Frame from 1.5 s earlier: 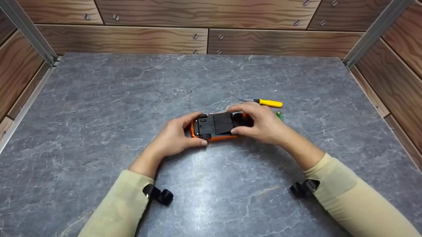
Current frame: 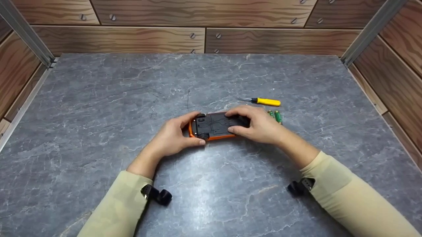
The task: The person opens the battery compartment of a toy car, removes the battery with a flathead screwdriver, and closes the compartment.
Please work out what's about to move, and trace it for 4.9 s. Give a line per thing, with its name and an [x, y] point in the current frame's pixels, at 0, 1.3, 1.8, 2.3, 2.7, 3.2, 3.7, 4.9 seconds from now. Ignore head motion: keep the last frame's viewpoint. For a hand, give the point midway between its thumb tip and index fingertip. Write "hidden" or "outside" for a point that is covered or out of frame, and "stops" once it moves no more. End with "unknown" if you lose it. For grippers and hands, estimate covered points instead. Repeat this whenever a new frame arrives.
orange toy car: [220, 126] [221, 126] [221, 126] [221, 126] [221, 125] [221, 125] [220, 122] [221, 105]
left hand: [209, 129] [203, 130] [202, 136] [202, 136] [203, 134] [201, 132] [201, 124] [197, 101]
right hand: [233, 125] [249, 129] [250, 130] [250, 130] [250, 131] [250, 131] [250, 129] [260, 106]

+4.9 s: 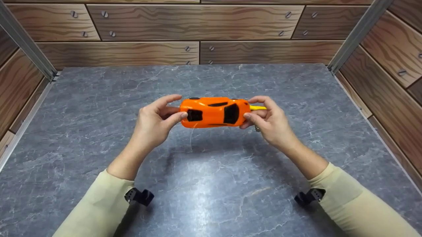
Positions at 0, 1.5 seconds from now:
orange toy car: [214, 113] [211, 123]
left hand: [192, 110] [194, 122]
right hand: [251, 113] [241, 126]

